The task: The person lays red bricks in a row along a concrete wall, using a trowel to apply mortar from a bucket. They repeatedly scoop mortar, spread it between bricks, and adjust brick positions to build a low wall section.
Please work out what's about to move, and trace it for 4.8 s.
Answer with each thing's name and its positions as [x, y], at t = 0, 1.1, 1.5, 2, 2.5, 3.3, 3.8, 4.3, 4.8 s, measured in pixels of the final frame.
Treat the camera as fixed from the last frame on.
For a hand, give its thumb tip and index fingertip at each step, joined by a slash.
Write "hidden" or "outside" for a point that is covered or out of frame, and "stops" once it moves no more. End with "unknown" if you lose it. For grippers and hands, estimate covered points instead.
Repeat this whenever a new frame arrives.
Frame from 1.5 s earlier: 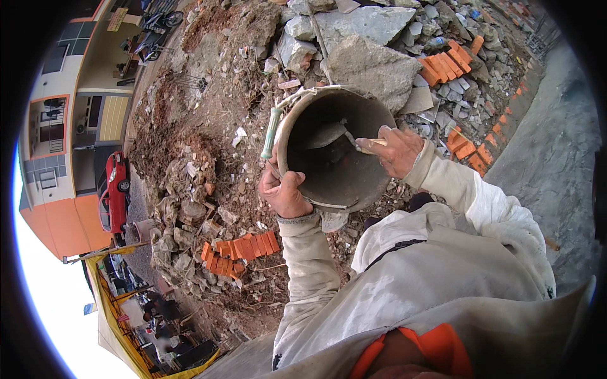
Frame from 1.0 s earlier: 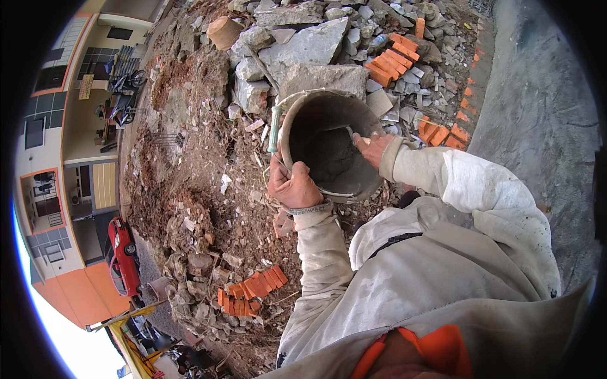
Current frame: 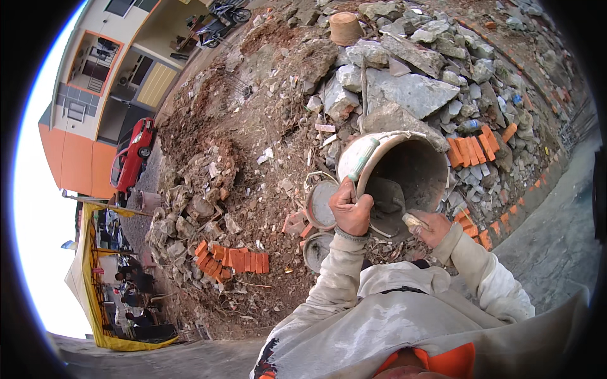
worn bucket with green handle grip: [396, 182] [457, 195] [466, 206] [449, 220] [432, 225] [410, 220] [413, 224] [418, 226] [448, 220]
metal trowel with wooden handle: [395, 203] [468, 204] [437, 224] [444, 243] [476, 264] [469, 251] [461, 247] [459, 258] [444, 243]
left hand: [367, 196]/[357, 197] [427, 192]/[430, 177] [451, 192]/[456, 180] [434, 210]/[438, 203] [421, 218]/[424, 213] [403, 209]/[403, 207] [406, 215]/[406, 214] [410, 215]/[411, 212] [435, 218]/[441, 214]
right hand: [419, 227]/[415, 209] [471, 225]/[472, 210] [439, 255]/[440, 236] [439, 266]/[443, 258] [460, 265]/[468, 268] [464, 250]/[461, 247] [456, 249]/[454, 248] [452, 264]/[453, 267] [436, 252]/[440, 246]

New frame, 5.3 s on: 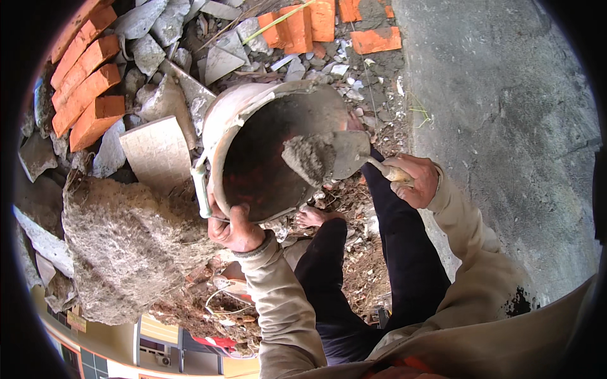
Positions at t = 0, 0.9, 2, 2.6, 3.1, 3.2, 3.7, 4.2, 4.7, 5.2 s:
worn bucket with green handle grip: [277, 150] hidden [250, 185] stops
metal trowel with wooden handle: [349, 155] hidden [386, 52] [388, 60] [368, 74] [397, 66] [385, 58] [383, 51] [384, 49] [377, 37]
left hand: [242, 208]/[238, 188] [169, 230]/[169, 224] [205, 240]/[196, 232] [205, 240]/[199, 232] [201, 242]/[195, 234] [203, 240]/[194, 229] [198, 240]/[190, 233] [204, 236]/[192, 229] [206, 239]/[196, 226] [205, 239]/[197, 231]
right hand: [399, 185]/[389, 162] [249, 12]/[256, 3] [386, 66]/[385, 69] [392, 81]/[391, 81] [383, 94]/[380, 96] [399, 96]/[405, 93] [373, 85]/[385, 79] [391, 79]/[397, 72] [394, 74]/[397, 76] [362, 55]/[374, 55]

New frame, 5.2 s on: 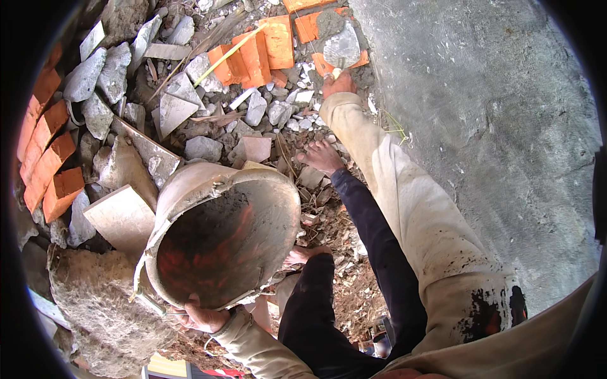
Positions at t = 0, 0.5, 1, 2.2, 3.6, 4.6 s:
metal trowel with wooden handle: [341, 53] [340, 55] [365, 52] [347, 29] [339, 38] [332, 25]
right hand: [327, 77]/[340, 74] [351, 73]/[349, 77] [358, 75]/[368, 75] [360, 47]/[369, 43] [347, 47]/[350, 52] [346, 50]/[357, 46]

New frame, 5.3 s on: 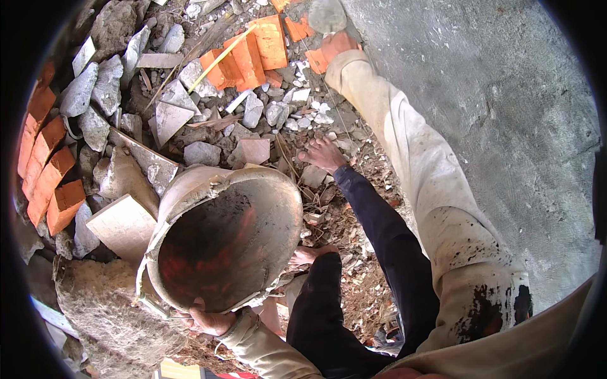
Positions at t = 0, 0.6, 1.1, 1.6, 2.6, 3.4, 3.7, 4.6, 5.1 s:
worn bucket with green handle grip: [225, 239] [224, 238] [221, 236] [220, 274] outside outside hidden hidden hidden
metal trowel with wooden handle: [327, 20] [329, 31] [343, 44] [345, 183] [206, 287] [432, 156] outside hidden outside
left hand: [186, 306]/[181, 297] [192, 301]/[181, 291] [187, 301]/[178, 293] [209, 291]/[190, 272] outside [217, 375]/[188, 364] outside unknown
right hand: [319, 39]/[325, 46] [335, 59]/[346, 60] [337, 68]/[344, 74] [373, 218]/[370, 192] [272, 308]/[236, 280] [420, 223]/[432, 194] outside unknown

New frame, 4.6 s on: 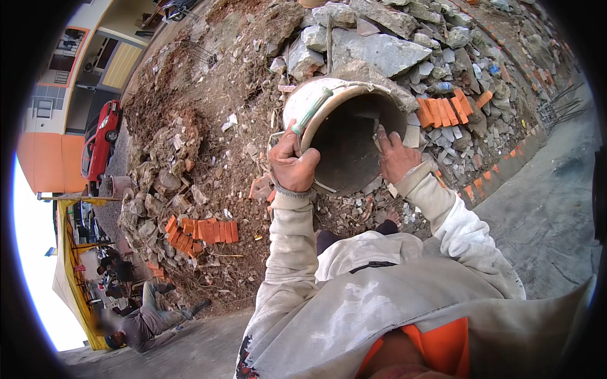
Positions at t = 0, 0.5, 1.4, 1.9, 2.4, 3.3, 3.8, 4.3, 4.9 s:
worn bucket with green handle grip: [346, 135] [308, 155] [249, 193] [238, 229] [251, 223] [216, 138] stops
metal trowel with wooden handle: [370, 128] [362, 170] [284, 200] [412, 267] [399, 280] [389, 224] hidden hidden [384, 267]
left hand: [312, 150]/[299, 155] [296, 191]/[280, 192] [219, 215]/[214, 191] [216, 229]/[215, 224] [234, 240]/[234, 240] [203, 224]/[205, 221] [291, 282]/[292, 280] [254, 272]/[255, 270] [277, 264]/[279, 263]
right hand: [386, 177]/[381, 145] [366, 181]/[369, 167] [313, 248]/[299, 226] [395, 285]/[407, 282] [386, 295]/[390, 291] [393, 245]/[397, 238] [369, 254]/[371, 251] [360, 240]/[363, 235] [394, 277]/[397, 276]

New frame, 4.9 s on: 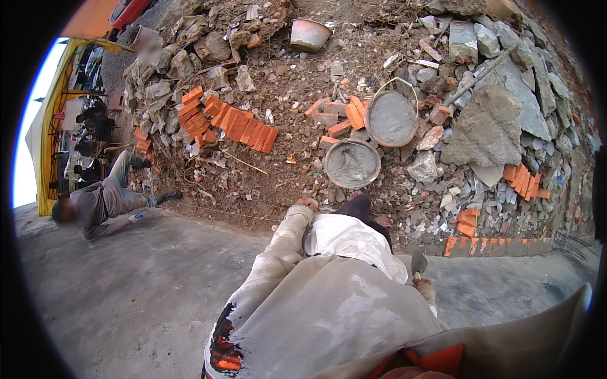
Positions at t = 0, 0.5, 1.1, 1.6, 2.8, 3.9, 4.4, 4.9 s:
metal trowel with wooden handle: [418, 266] [415, 250] [381, 274] [389, 274] [380, 256] [377, 246] [388, 261] [378, 270]
gray bucket full of mortar: [352, 164] [352, 164] [352, 164] [352, 164] [352, 164] [352, 164] [385, 197] [390, 212]
left hand: [326, 204]/[326, 204] [288, 208]/[286, 211] [316, 142]/[315, 142] [332, 166]/[334, 165] [361, 214]/[360, 210] [357, 147]/[355, 155] [388, 180]/[375, 182] [391, 220]/[385, 216]
right hand: [422, 281]/[423, 280] [405, 265]/[407, 262] [363, 284]/[365, 287] [366, 270]/[366, 276] [373, 252]/[367, 253] [360, 249]/[358, 251] [370, 259]/[367, 263] [360, 252]/[360, 261]

